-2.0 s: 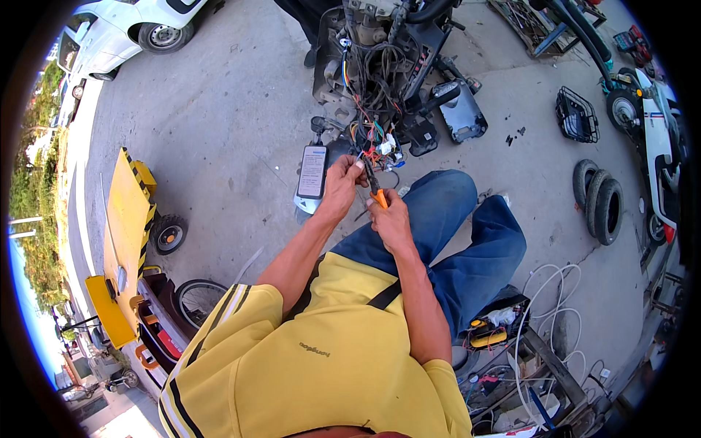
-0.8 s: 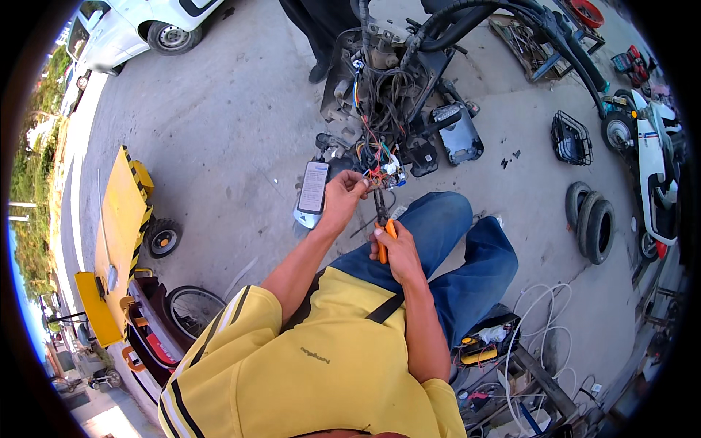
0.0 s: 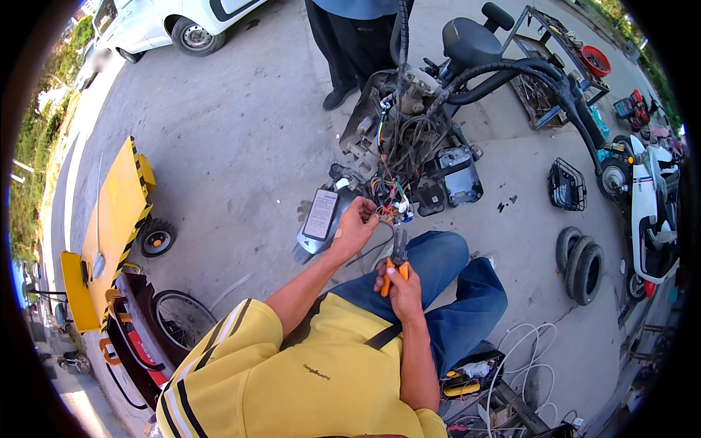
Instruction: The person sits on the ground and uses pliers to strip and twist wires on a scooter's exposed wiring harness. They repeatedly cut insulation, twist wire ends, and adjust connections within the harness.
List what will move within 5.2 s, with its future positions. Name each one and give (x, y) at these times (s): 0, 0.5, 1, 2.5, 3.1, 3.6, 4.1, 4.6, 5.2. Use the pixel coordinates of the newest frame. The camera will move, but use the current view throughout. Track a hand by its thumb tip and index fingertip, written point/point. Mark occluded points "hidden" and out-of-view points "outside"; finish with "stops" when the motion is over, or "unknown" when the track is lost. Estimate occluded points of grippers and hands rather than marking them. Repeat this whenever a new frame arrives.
orange-handled wire stripping pliers: (396, 261) (403, 261) (410, 261) (402, 246) (416, 217) (415, 192) (418, 188) stops
multicolored wiring harness with connectors: (392, 210) (391, 208) (391, 205) stops
left hand: (376, 216)/(372, 209) (375, 217)/(371, 208) (378, 214)/(373, 214) (366, 208)/(362, 204) (365, 203)/(362, 199) (367, 198)/(365, 194) stops
right hand: (388, 268)/(387, 262) (393, 268)/(391, 260) (399, 264)/(396, 256) (386, 250)/(387, 244) (399, 220)/(414, 211) (397, 200)/(406, 193) (396, 199)/(403, 192) (401, 193)/(409, 189) (401, 199)/(414, 190)

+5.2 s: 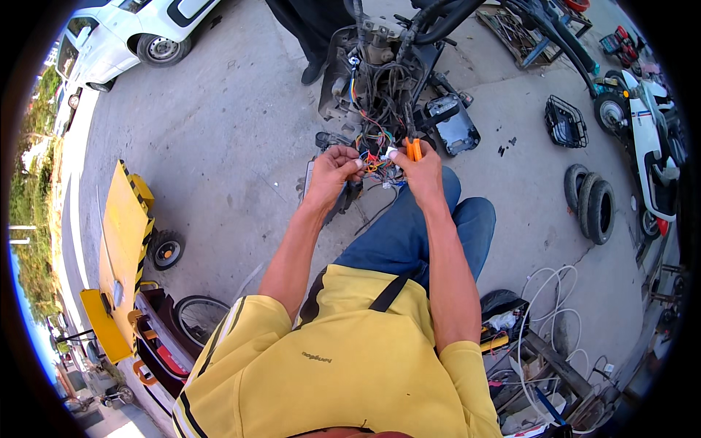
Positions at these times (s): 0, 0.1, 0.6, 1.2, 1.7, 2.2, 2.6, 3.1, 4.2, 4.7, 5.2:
orange-handled wire stripping pliers: (413, 142) (413, 144) (411, 145) (402, 163) (398, 167) (392, 167) (392, 167) (392, 165) (450, 270) (469, 331) (413, 340)
left hand: (360, 161)/(357, 155) (361, 160)/(358, 155) (360, 164)/(358, 158) (360, 169)/(357, 162) (362, 173)/(358, 166) (364, 174)/(360, 167) (363, 174)/(358, 167) (363, 174)/(360, 166) (399, 213)/(398, 207) (406, 204)/(405, 197) (406, 201)/(402, 193)
right hand: (392, 154)/(405, 143) (391, 156)/(406, 142) (391, 158)/(407, 143) (382, 171)/(403, 154) (377, 177)/(403, 157) (375, 177)/(402, 155) (374, 177)/(401, 155) (374, 175)/(401, 155) (439, 278)/(447, 267) (467, 323)/(468, 322) (405, 335)/(410, 335)

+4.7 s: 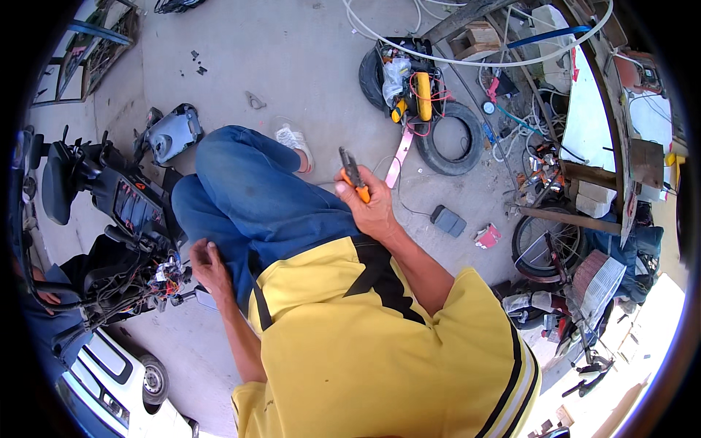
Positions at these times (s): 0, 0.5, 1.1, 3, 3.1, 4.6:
orange-handled wire stripping pliers: (354, 178) (407, 182) (379, 191) hidden hidden (225, 288)
left hand: (209, 242)/(205, 240) (201, 252)/(197, 251) (207, 246)/(202, 244) (273, 236)/(268, 236) (271, 235)/(266, 236) (197, 297)/(201, 298)
right hand: (338, 185)/(342, 178) (398, 192)/(400, 185) (376, 199)/(377, 195) (253, 206)/(256, 197) (255, 207)/(258, 198) (224, 298)/(239, 296)

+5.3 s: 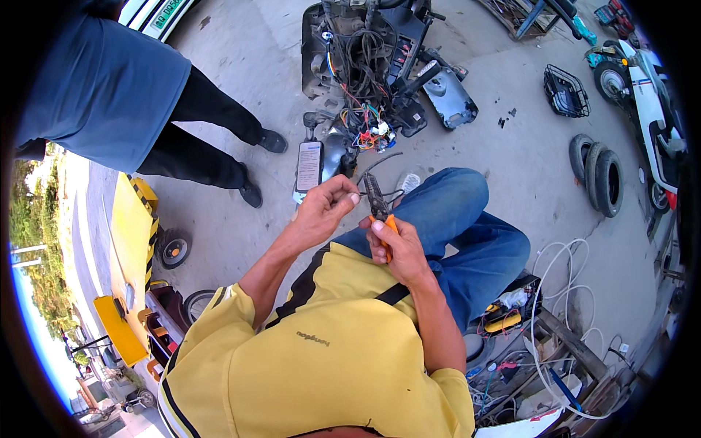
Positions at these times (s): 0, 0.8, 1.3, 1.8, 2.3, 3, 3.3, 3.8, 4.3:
orange-handled wire stripping pliers: (382, 216) (377, 221) (380, 221) (381, 219) (402, 208) (413, 205) (412, 205) (410, 203) (408, 200)
short black wire piece: (365, 194) (352, 195) (354, 192) (355, 195) (353, 187) (359, 146) (362, 147) (357, 145) (354, 146)
left hand: (357, 197)/(357, 197) (348, 194)/(351, 194) (352, 195)/(352, 195) (362, 203)/(348, 203) (353, 193)/(347, 194) (357, 146)/(356, 144) (361, 146)/(360, 147) (355, 145)/(349, 156) (350, 144)/(349, 152)
right hand: (374, 226)/(364, 225) (375, 236)/(388, 208) (381, 232)/(389, 214) (384, 229)/(391, 215) (391, 217)/(395, 210) (400, 216)/(400, 209) (400, 217)/(400, 210) (399, 216)/(399, 209) (392, 210)/(394, 205)

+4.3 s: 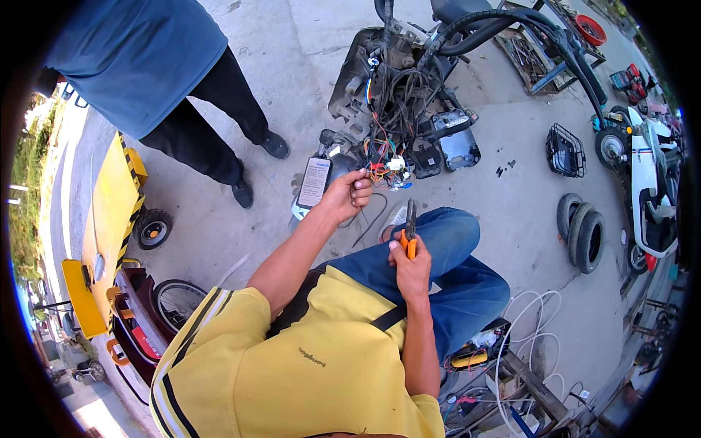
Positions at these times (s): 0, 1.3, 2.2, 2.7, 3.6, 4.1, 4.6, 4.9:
orange-handled wire stripping pliers: (410, 234) (402, 231) (387, 245) (386, 245) (430, 249) (401, 281) (394, 258) (391, 257)
short black wire piece: (366, 172) (371, 222) (367, 217) (366, 217) (355, 227) (359, 218) (374, 233) (373, 235)
left hand: (363, 169)/(360, 176) (366, 227)/(365, 224) (363, 221)/(365, 219) (363, 222)/(364, 219) (368, 234)/(341, 243) (356, 218)/(346, 235) (368, 238)/(375, 232) (368, 239)/(375, 233)
right hand: (394, 241)/(396, 237) (391, 241)/(399, 232) (387, 256)/(401, 237) (387, 255)/(399, 238) (418, 256)/(435, 246) (394, 296)/(415, 275) (387, 278)/(408, 256) (386, 276)/(406, 255)

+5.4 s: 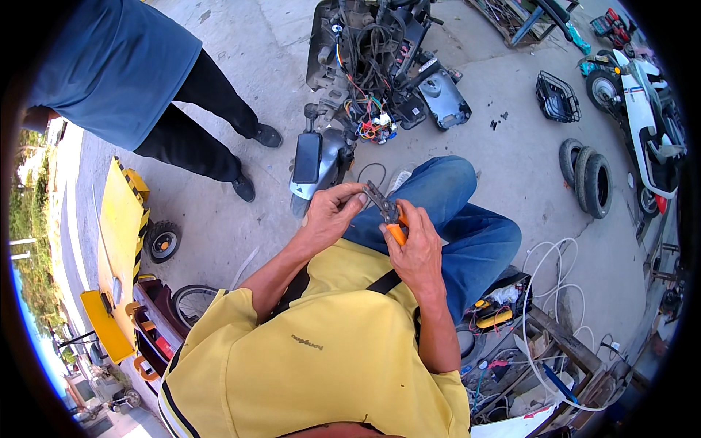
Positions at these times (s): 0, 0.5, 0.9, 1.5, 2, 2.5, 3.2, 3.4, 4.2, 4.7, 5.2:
orange-handled wire stripping pliers: (391, 217) (395, 219) (397, 219) (397, 252) stops
short black wire piece: (365, 192) (363, 201) (366, 204) (359, 185) (382, 196) (383, 189) (396, 166) (391, 153) (384, 139) (385, 139) (381, 144)
left hand: (363, 197)/(370, 191) (376, 211)/(352, 215) (380, 209)/(346, 225) (359, 193)/(357, 209) (376, 203)/(375, 208) (369, 195)/(368, 191) (351, 156)/(350, 152) (362, 149)/(360, 139) (370, 147)/(368, 139) (362, 149)/(360, 146) (359, 150)/(357, 146)
right hand: (386, 230)/(401, 203) (397, 230)/(403, 213) (397, 228)/(409, 211) (399, 239)/(408, 224) (396, 185)/(398, 175) (397, 189)/(396, 181) (403, 170)/(403, 167) (383, 153)/(390, 149) (381, 137)/(380, 139) (378, 133)/(382, 137) (382, 146)/(386, 147)

